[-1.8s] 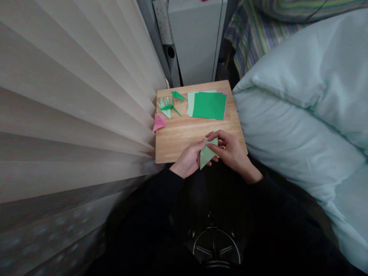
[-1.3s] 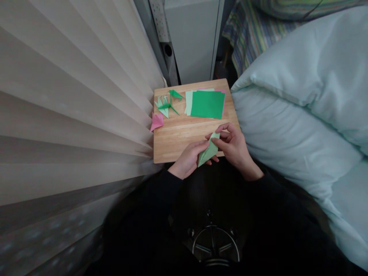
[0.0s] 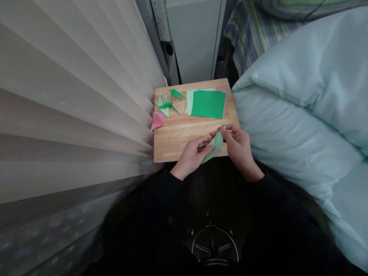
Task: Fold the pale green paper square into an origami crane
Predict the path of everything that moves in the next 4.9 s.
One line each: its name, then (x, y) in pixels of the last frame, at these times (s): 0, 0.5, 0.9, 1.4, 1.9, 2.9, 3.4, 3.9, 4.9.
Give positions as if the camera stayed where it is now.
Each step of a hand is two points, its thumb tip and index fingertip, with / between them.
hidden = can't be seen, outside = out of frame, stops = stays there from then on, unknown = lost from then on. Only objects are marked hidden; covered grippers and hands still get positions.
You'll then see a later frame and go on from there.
pale green folded paper: (215, 146) (213, 143) (210, 141) (207, 140) (213, 144) (211, 147) (210, 147) (214, 145) (207, 149)
left hand: (219, 148)/(216, 145) (215, 145)/(210, 140) (208, 141)/(203, 139) (207, 138)/(201, 138) (210, 144)/(206, 142) (213, 144)/(213, 140) (212, 145)/(212, 140) (211, 149)/(213, 138) (202, 144)/(206, 146)
right hand: (220, 127)/(219, 131) (213, 136)/(215, 140) (213, 135)/(220, 131) (209, 140)/(212, 136) (209, 141)/(216, 132) (210, 141)/(213, 141) (211, 138)/(214, 141) (212, 135)/(216, 138) (209, 144)/(214, 143)

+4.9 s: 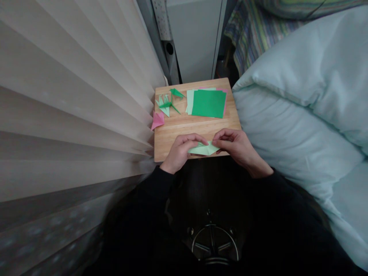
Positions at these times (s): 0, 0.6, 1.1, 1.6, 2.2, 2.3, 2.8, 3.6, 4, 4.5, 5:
pale green folded paper: (207, 149) (207, 148) (207, 148) (208, 151) (208, 152) (207, 152) (207, 151) (207, 158) (209, 176) (231, 241) (244, 275)
left hand: (202, 143)/(207, 145) (210, 143)/(210, 140) (208, 142)/(208, 143) (212, 143)/(210, 146) (212, 145)/(209, 147) (212, 145)/(210, 145) (213, 144)/(209, 144) (212, 146)/(210, 146) (218, 164)/(211, 161) (242, 226)/(227, 209) (254, 255)/(236, 227)
right hand: (209, 143)/(215, 142) (210, 144)/(216, 141) (209, 146)/(214, 141) (206, 144)/(215, 138) (212, 132)/(215, 141) (212, 131)/(215, 140) (206, 138)/(211, 143) (206, 142)/(209, 146) (211, 152)/(215, 160) (231, 197)/(230, 210) (239, 224)/(234, 229)

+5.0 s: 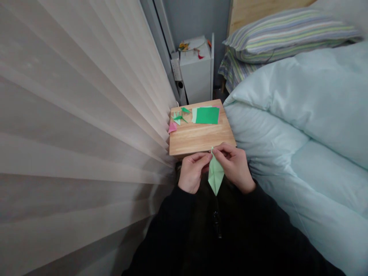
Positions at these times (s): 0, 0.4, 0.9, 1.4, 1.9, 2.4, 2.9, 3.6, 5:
pale green folded paper: (216, 173) (216, 178) (223, 206) outside outside outside outside (248, 269) outside
left hand: (216, 155)/(213, 156) (215, 157)/(215, 157) (225, 180)/(222, 176) (260, 252)/(251, 236) outside outside (274, 275)/(258, 241) (256, 240)/(251, 228) (257, 247)/(250, 239)
right hand: (212, 150)/(212, 157) (210, 157)/(212, 158) (217, 174)/(218, 178) (248, 228)/(247, 236) outside (273, 271)/outside (256, 230)/(263, 234) (251, 234)/(253, 230) (260, 237)/(255, 235)

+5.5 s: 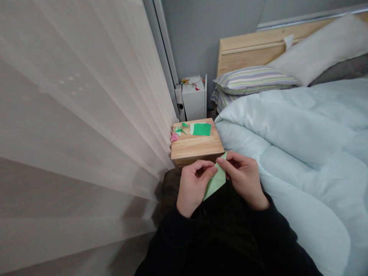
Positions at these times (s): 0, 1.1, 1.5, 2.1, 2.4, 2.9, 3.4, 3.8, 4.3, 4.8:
pale green folded paper: (216, 179) (220, 173) (216, 168) (215, 175) (215, 176) (216, 178) (215, 177) (215, 178) (213, 180) (213, 154)
left hand: (218, 167)/(217, 167) (217, 173)/(217, 172) (217, 169)/(212, 168) (219, 171)/(214, 170) (221, 174)/(214, 172) (221, 176)/(214, 174) (219, 173)/(215, 173) (219, 175)/(216, 176) (213, 173)/(214, 176) (213, 166)/(212, 155)
right hand: (216, 160)/(221, 169) (222, 152)/(220, 161) (211, 165)/(214, 169) (215, 161)/(218, 167) (220, 160)/(221, 167) (223, 154)/(223, 162) (216, 159)/(219, 169) (219, 158)/(217, 163) (215, 171)/(217, 176) (224, 154)/(223, 157)

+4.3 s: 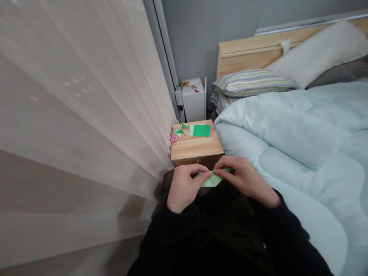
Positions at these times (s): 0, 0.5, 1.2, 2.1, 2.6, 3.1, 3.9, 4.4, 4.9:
pale green folded paper: (212, 179) (212, 154) (217, 172) (213, 166) (213, 169) (213, 184) (217, 156) (216, 159) (217, 159)
left hand: (212, 172)/(212, 176) (212, 165)/(211, 155) (215, 178)/(215, 180) (213, 161)/(217, 162) (213, 161)/(216, 165) (224, 175)/(214, 168) (214, 165)/(199, 143) (216, 164)/(213, 165) (219, 163)/(213, 167)
right hand: (214, 170)/(215, 176) (222, 153)/(222, 157) (217, 170)/(217, 167) (216, 165)/(218, 165) (218, 166)/(219, 170) (219, 177)/(223, 151) (230, 162)/(228, 163) (224, 171)/(225, 169) (226, 166)/(230, 170)

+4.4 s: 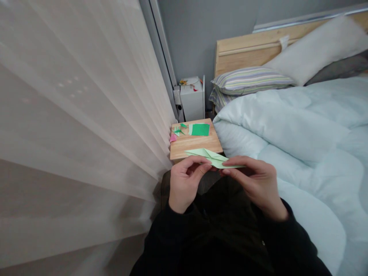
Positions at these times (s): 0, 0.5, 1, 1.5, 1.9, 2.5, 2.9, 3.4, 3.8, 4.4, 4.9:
pale green folded paper: (213, 158) (214, 158) (214, 157) (218, 174) (221, 174) (220, 176) (225, 178) (221, 173) (220, 174) (219, 175) (217, 178)
left hand: (212, 163)/(210, 164) (216, 162)/(210, 166) (215, 159)/(200, 150) (220, 170)/(221, 168) (228, 172)/(218, 168) (222, 166)/(216, 158) (224, 164)/(221, 164) (213, 155)/(212, 156) (218, 157)/(214, 157) (204, 149)/(203, 152) (215, 160)/(210, 158)
right hand: (221, 170)/(222, 167) (223, 165)/(227, 169) (223, 162)/(232, 164) (221, 172)/(224, 162) (219, 163)/(226, 159) (219, 161)/(221, 163) (218, 163)/(221, 165) (215, 163)/(217, 169) (215, 164)/(215, 172) (215, 167)/(217, 175) (215, 166)/(218, 162)

